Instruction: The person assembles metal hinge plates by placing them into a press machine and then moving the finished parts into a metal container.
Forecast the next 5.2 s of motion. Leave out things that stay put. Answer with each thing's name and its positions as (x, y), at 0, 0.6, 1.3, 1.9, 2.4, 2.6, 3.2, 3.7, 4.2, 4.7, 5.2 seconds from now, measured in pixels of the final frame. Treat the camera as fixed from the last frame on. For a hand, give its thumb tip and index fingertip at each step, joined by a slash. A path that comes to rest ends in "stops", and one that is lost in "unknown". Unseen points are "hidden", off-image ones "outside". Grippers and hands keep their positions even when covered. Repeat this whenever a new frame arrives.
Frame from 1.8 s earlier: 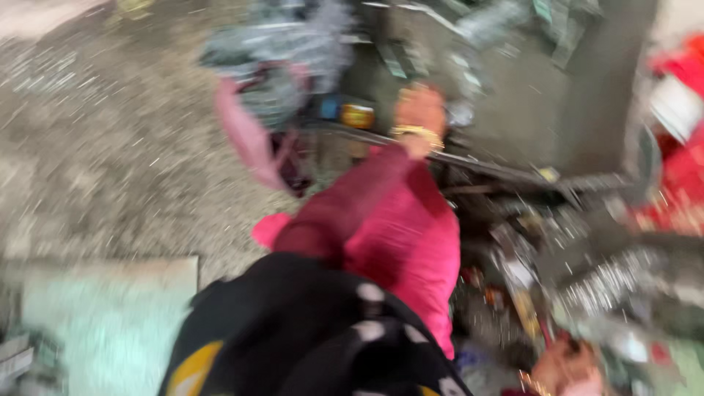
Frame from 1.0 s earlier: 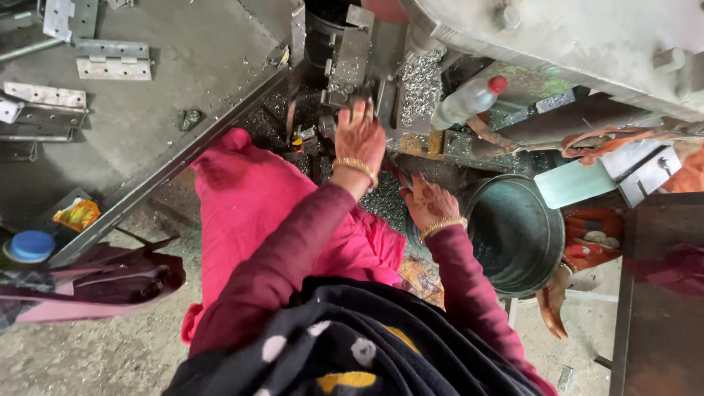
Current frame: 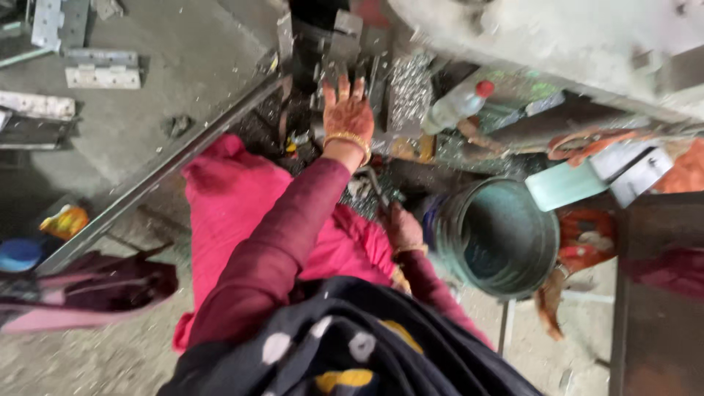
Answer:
bent metal press lever: (374, 184) (375, 178) (373, 179) (375, 177) (375, 181) (369, 186) (374, 180) (384, 180) (373, 170) (366, 153) (378, 178)
steel hinge: (368, 79) (376, 64) (368, 92) (356, 109) (362, 85) (363, 71) (364, 60) hidden hidden hidden hidden
steel hinge: (102, 69) (102, 69) (102, 69) (102, 69) (102, 69) (102, 69) (102, 69) (102, 69) (109, 78) (247, 64) (365, 99)
left hand: (368, 102)/(366, 87) (364, 99)/(361, 94) (365, 134)/(354, 108) (354, 136)/(352, 133) (358, 106)/(358, 96) (363, 98)/(359, 85) (350, 112)/(351, 102) (366, 89)/(365, 69) (110, 74)/(99, 74) (230, 75)/(232, 54) (362, 120)/(360, 112)
right hand: (379, 205)/(391, 206) (381, 216)/(392, 217) (379, 206)/(391, 202) (379, 203)/(392, 199) (380, 207)/(394, 207) (370, 212)/(383, 211) (378, 211)/(390, 212) (391, 212)/(396, 204) (388, 209)/(397, 203) (379, 196)/(390, 194) (381, 204)/(398, 203)

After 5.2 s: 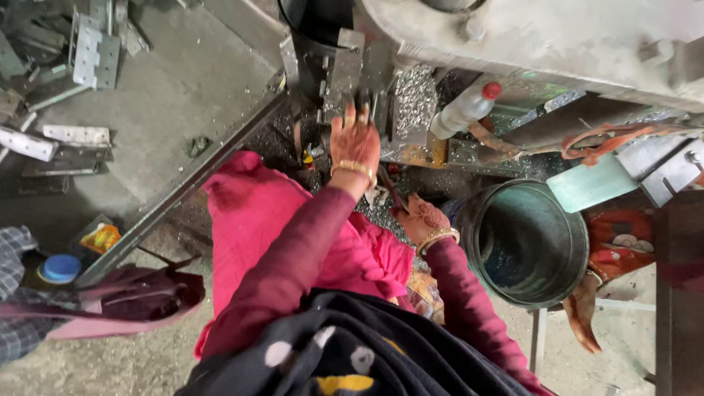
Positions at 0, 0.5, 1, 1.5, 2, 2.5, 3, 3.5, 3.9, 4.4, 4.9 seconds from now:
bent metal press lever: (388, 185) (385, 177) (376, 185) (379, 183) (386, 190) (381, 189) (379, 190) (384, 186) (377, 179) (409, 159) (375, 144)
steel hinge: (368, 110) (366, 84) (370, 71) (367, 62) (375, 93) (366, 97) (369, 84) (371, 70) (356, 56) hidden hidden
left hand: (369, 130)/(367, 122) (367, 115)/(363, 108) (368, 106)/(368, 91) (368, 97)/(371, 81) (392, 110)/(388, 96) (368, 124)/(363, 111) (368, 120)/(365, 110) (366, 116)/(365, 106) (359, 107)/(355, 92) (179, 47)/(158, 30) (175, 82)/(162, 76)
right hand: (393, 211)/(410, 209) (392, 215)/(406, 215) (385, 219)/(397, 218) (386, 220)/(398, 219) (386, 210)/(400, 207) (387, 220)/(399, 216) (386, 224)/(399, 221) (392, 218)/(406, 218) (385, 215)/(396, 210) (437, 176)/(449, 173) (412, 162)/(425, 155)

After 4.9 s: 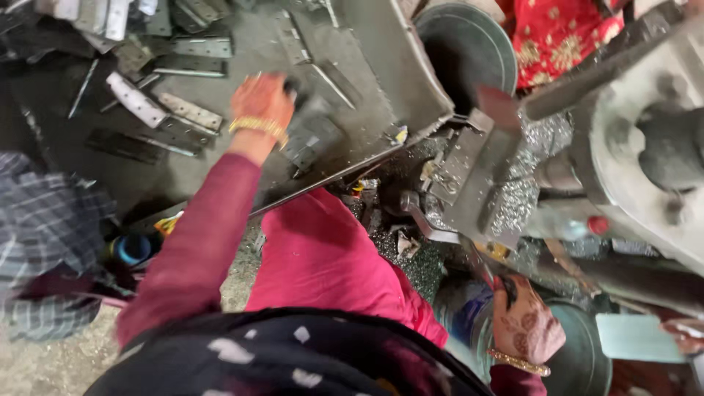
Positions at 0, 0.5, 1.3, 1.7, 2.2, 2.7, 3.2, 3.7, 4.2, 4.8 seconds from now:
bent metal press lever: (462, 242) (471, 246) (468, 252) (464, 250) (463, 261) (482, 289) (439, 274) (442, 267) (443, 264) (442, 273)
steel hinge: hidden hidden hidden hidden (225, 122) (489, 200) (471, 195) (481, 194) (485, 180) (497, 173)
left hand: (290, 97)/(280, 86) (259, 86)/(239, 76) (157, 124)/(109, 107) (192, 82)/(185, 66) (226, 128)/(216, 118) (478, 230)/(480, 215) (465, 223)/(462, 208) (460, 223)/(464, 207) (464, 205)/(469, 190) (478, 196)/(480, 179)
right hand: (497, 282)/(512, 278) (513, 290)/(517, 283) (505, 294)/(516, 287) (494, 292)/(509, 283) (477, 303)/(498, 289) (478, 312)/(501, 296) (434, 307)/(448, 306) (434, 305)/(445, 305) (439, 313)/(449, 312) (436, 307)/(446, 306)

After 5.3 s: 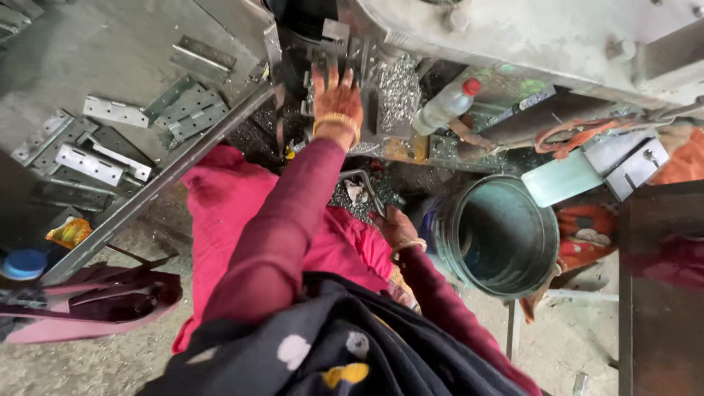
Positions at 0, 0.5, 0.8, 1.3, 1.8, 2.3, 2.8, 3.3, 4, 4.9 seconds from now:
steel hinge: (360, 57) (362, 86) (352, 107) (355, 92) (359, 81) (367, 63) (345, 56) hidden hidden hidden
steel hinge: (187, 108) (187, 108) (187, 108) (187, 108) (187, 108) (187, 108) (187, 108) (145, 94) (354, 103) (353, 67)
left hand: (353, 99)/(355, 87) (368, 108)/(367, 96) (352, 129)/(350, 121) (350, 117)/(348, 103) (357, 107)/(353, 104) (359, 100)/(358, 89) (342, 104)/(338, 95) (137, 89)/(123, 78) (356, 121)/(353, 113) (343, 91)/(338, 86)
right hand: (372, 215)/(382, 217) (371, 198)/(381, 202) (377, 198)/(390, 200) (379, 207)/(388, 209) (365, 214)/(378, 218) (371, 206)/(378, 202) (366, 210)/(378, 212) (372, 206)/(382, 205) (375, 201)/(386, 199) (370, 208)/(385, 210)

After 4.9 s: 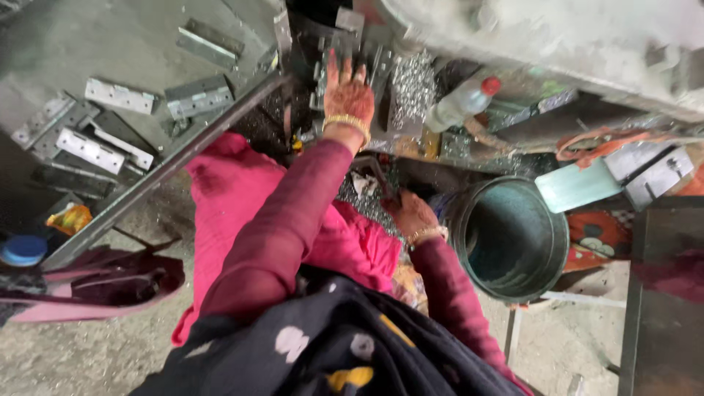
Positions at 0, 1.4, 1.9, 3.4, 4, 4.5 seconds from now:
bent metal press lever: (376, 168) (384, 177) (379, 182) (371, 183) (386, 177) (377, 177)
steel hinge: (374, 68) (378, 99) (374, 90) (371, 68) (399, 58) (380, 50)
left hand: (362, 93)/(358, 87) (373, 119)/(368, 114) (368, 113)/(368, 94) (368, 101)/(367, 89) (375, 108)/(381, 90) (370, 92)/(363, 88)
right hand: (382, 211)/(397, 214) (380, 200)/(391, 201) (376, 215)/(391, 218) (374, 216)/(387, 221) (388, 214)/(397, 213) (378, 214)/(392, 218)

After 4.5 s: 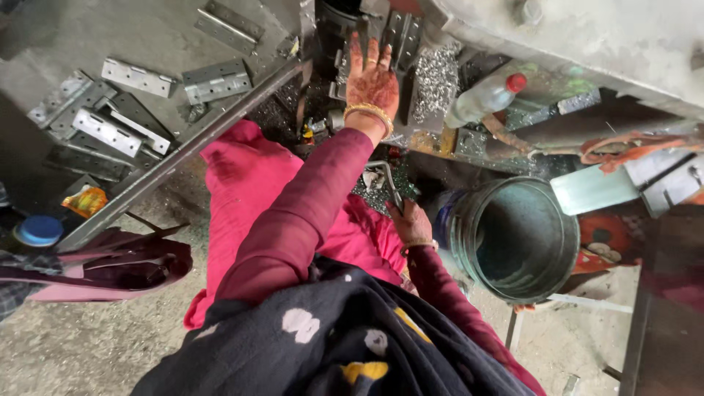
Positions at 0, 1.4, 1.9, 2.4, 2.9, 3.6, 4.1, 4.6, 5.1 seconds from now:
steel hinge: (217, 81) (191, 52) (406, 88) (403, 79) (404, 78) (416, 57) (420, 45) (413, 120) (403, 101)
left hand: (389, 82)/(381, 77) (195, 70)/(169, 38) (393, 116)/(396, 93) (383, 118)/(378, 107) (389, 113)/(381, 105) (392, 97)/(390, 83) (402, 88)/(399, 75) (389, 127)/(403, 115) (380, 129)/(379, 119)
right hand: (386, 207)/(400, 212) (390, 205)/(398, 207) (386, 204)/(399, 206) (386, 209)/(396, 211) (386, 210)/(395, 210) (382, 212)/(396, 219) (383, 218)/(396, 223) (392, 208)/(409, 194) (396, 202)/(412, 198)

